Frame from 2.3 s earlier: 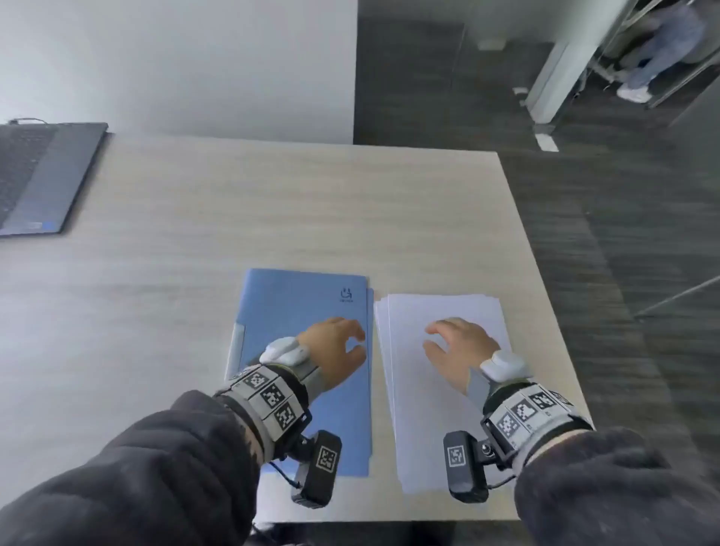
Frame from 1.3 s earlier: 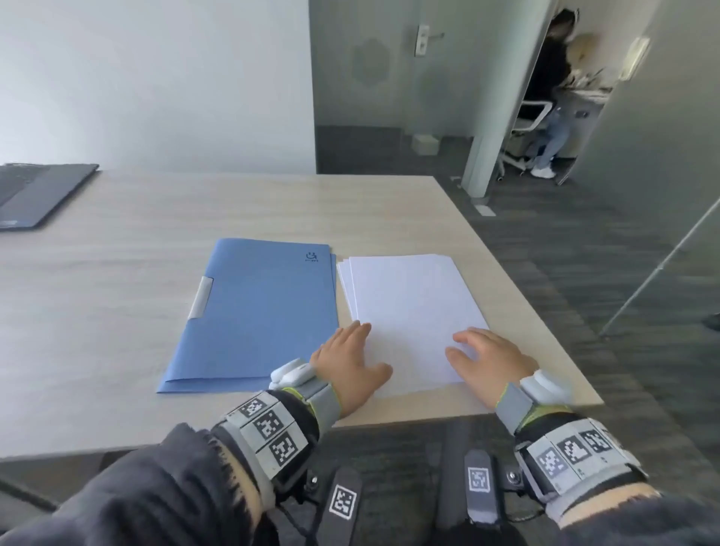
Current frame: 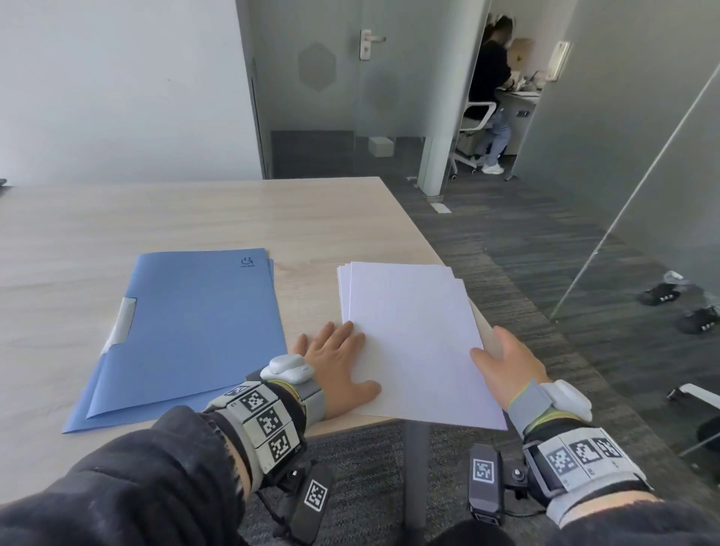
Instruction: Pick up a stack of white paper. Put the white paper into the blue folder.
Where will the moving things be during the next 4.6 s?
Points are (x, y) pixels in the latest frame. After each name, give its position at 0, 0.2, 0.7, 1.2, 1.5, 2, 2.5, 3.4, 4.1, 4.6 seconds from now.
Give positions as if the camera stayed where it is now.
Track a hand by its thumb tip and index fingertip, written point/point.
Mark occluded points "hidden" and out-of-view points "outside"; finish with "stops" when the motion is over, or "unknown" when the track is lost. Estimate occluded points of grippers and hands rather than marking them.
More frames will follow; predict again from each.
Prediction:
stack of white paper: (414, 338) (430, 345) (437, 348) (439, 332) (449, 313) (393, 288) (387, 257) (394, 253) (399, 262) (323, 276)
stack of white paper: hidden hidden hidden hidden (359, 309) (390, 311) (421, 313) stops
left hand: (377, 379)/(363, 332) (387, 388)/(379, 341) (392, 386)/(386, 343) (392, 378)/(377, 321) (383, 364)/(357, 323) (337, 277)/(336, 279) (316, 266)/(319, 278) (318, 299)/(330, 296) (318, 309)/(333, 309) (257, 319)/(271, 323)
right hand: (477, 351)/(490, 333) (486, 354)/(495, 346) (496, 353)/(489, 341) (498, 338)/(494, 335) (505, 334)/(502, 328) (452, 313)/(450, 299) (435, 289)/(425, 277) (425, 315)/(420, 300) (421, 326)/(418, 316) (375, 322)/(366, 320)

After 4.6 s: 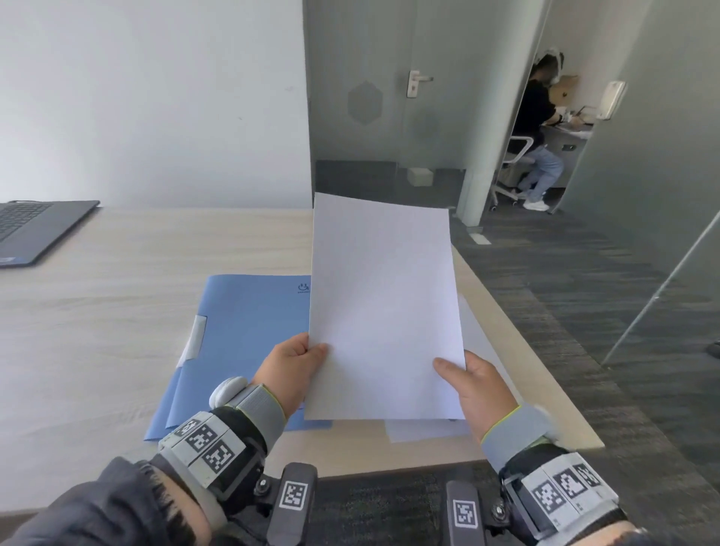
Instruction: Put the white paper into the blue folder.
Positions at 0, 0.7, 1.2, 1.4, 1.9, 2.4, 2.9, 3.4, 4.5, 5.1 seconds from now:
stack of white paper: (385, 310) (260, 325) (253, 335) (256, 334) (255, 328) (252, 335) (249, 340) (246, 342) (333, 289) (377, 283)
blue folder with white clip: (253, 338) (253, 338) (253, 338) (242, 415) (242, 407) (237, 423) (235, 434) (232, 438) (251, 359) (229, 329)
left hand: (321, 346)/(334, 352) (152, 362)/(167, 349) (186, 341)/(193, 324) (195, 343)/(194, 322) (193, 330)/(187, 314) (189, 355)/(181, 329) (154, 370)/(166, 335) (105, 343)/(115, 334) (241, 443)/(230, 361) (170, 377)/(172, 351)
right hand: (435, 360)/(426, 356) (310, 348)/(304, 353) (308, 351)/(303, 357) (309, 352)/(304, 359) (308, 349)/(306, 356) (308, 351)/(305, 355) (305, 354)/(303, 358) (304, 354)/(299, 357) (362, 327)/(357, 322) (384, 329)/(385, 325)

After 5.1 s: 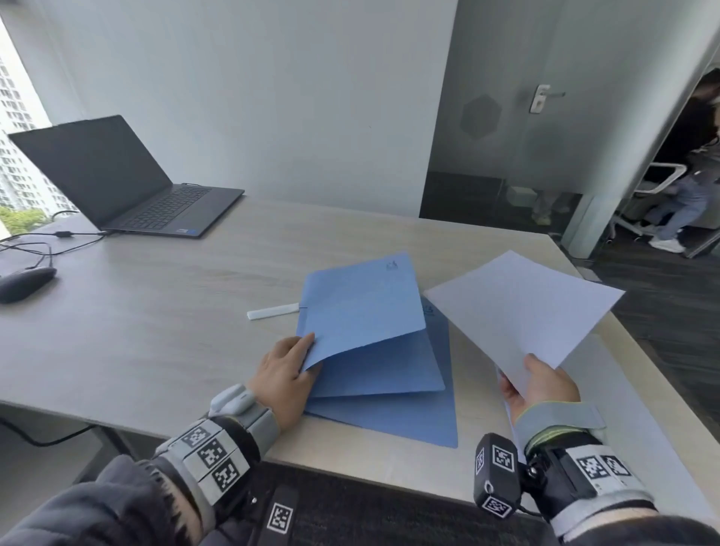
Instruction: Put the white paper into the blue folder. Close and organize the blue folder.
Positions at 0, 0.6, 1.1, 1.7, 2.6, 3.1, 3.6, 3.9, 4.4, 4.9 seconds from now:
stack of white paper: (526, 310) (374, 326) (360, 327) (362, 332) (382, 368) (386, 401) hidden hidden hidden hidden
blue folder with white clip: (369, 326) (309, 301) (302, 293) (311, 298) (362, 310) (369, 329) (362, 343) (363, 347) (380, 332) (369, 338)
left hand: (319, 360)/(313, 335) (285, 340)/(291, 323) (283, 341)/(292, 322) (287, 343)/(300, 327) (320, 366)/(317, 332) (331, 389)/(322, 342) (319, 349)/(297, 326) (308, 366)/(308, 332) (318, 356)/(317, 325) (304, 319)/(288, 290)
right hand: (520, 358)/(522, 355) (420, 350)/(413, 351) (402, 351)/(395, 349) (403, 353)/(398, 351) (426, 318)/(410, 346) (437, 331)/(432, 358) (427, 372)/(434, 383) (422, 369)/(427, 353) (430, 346)/(421, 332) (425, 348)/(416, 337)

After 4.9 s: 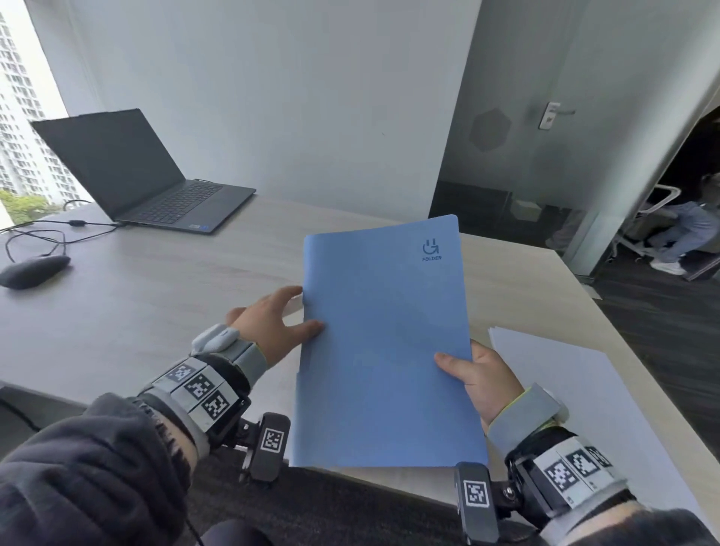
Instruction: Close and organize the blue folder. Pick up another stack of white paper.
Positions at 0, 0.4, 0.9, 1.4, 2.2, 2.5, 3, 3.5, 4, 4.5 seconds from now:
stack of white paper: (585, 405) (585, 405) (585, 405) (585, 405) (585, 405) (585, 405) (585, 405) (585, 405) (585, 420) (697, 515)
blue folder with white clip: (385, 343) (384, 353) (382, 357) (384, 353) (378, 358) (326, 354) (250, 329) stops
left hand: (319, 322)/(303, 292) (319, 331)/(310, 313) (307, 332)/(301, 334) (307, 346)/(323, 327) (352, 408)/(353, 359) (337, 401)/(321, 367) (269, 373)/(249, 339) (444, 414)/(437, 372) outside/(583, 463) outside/(644, 518)
right hand: (437, 356)/(428, 345) (440, 357)/(430, 348) (437, 358)/(427, 348) (438, 359)/(427, 350) (410, 360)/(405, 352) (393, 348)/(385, 354) (401, 357)/(392, 364) (497, 378)/(483, 380) (719, 488)/(702, 483) outside

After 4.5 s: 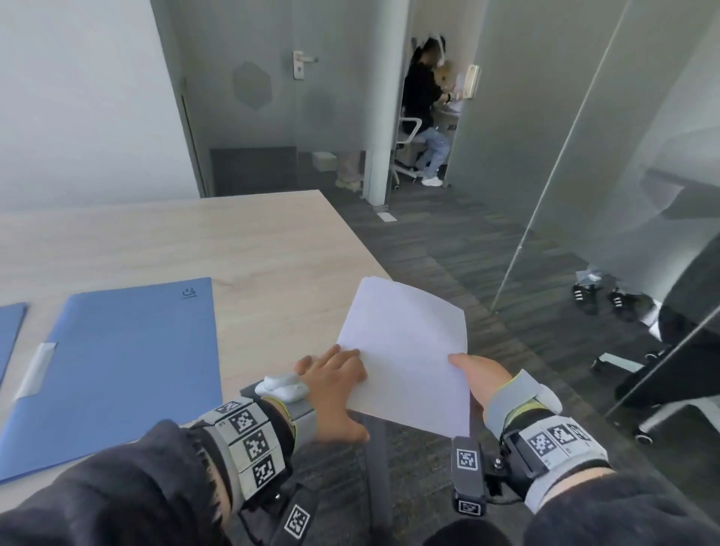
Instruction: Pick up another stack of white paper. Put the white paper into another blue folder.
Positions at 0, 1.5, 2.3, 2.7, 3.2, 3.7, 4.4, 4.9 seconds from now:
stack of white paper: (408, 351) (356, 271) (279, 296) (170, 327) (134, 338) (155, 334) (150, 342) (149, 343)
blue folder with white clip: (126, 366) (126, 366) (126, 366) (126, 366) (126, 366) (48, 325) (44, 368) (45, 380)
left hand: (367, 434)/(364, 375) (301, 315)/(303, 305) (235, 343)/(236, 344) (65, 371)/(69, 392) outside/(11, 372) (32, 374)/(40, 356) outside/(16, 351) outside
right hand: (454, 362)/(450, 368) (381, 312)/(378, 304) (309, 326)/(303, 322) (204, 348)/(197, 346) (161, 356)/(159, 358) (189, 354)/(180, 354) (180, 359)/(178, 356) (185, 358)/(175, 356)

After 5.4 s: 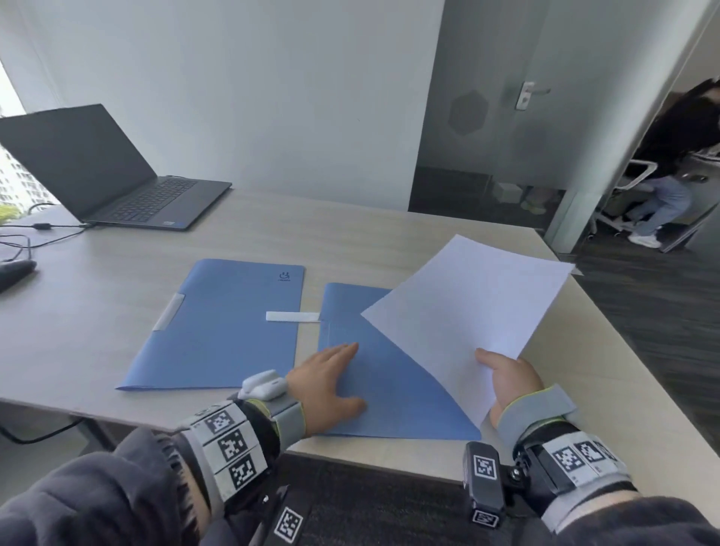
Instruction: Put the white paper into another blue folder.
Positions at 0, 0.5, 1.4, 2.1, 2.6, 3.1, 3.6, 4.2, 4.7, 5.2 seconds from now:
stack of white paper: (470, 315) (507, 309) (409, 335) (379, 329) (377, 337) (384, 333) (378, 337) (394, 352) hidden hidden
blue folder with white clip: (388, 366) (392, 338) (335, 302) (324, 287) (328, 290) (327, 289) (332, 290) (372, 289) (394, 347) (393, 359)
left hand: (370, 403)/(356, 337) (368, 393)/(369, 336) (306, 330)/(312, 315) (296, 330)/(307, 324) (297, 329)/(309, 322) (297, 330)/(310, 326) (301, 330)/(314, 331) (325, 346)/(335, 329) (364, 378)/(349, 347) (338, 362)/(344, 334)
right hand: (475, 352)/(476, 355) (495, 347)/(490, 347) (437, 358)/(433, 351) (408, 351)/(407, 347) (417, 334)/(416, 343) (427, 339)/(423, 342) (420, 331)/(417, 338) (462, 325)/(453, 344) (441, 353)/(431, 358) (419, 371)/(416, 376)

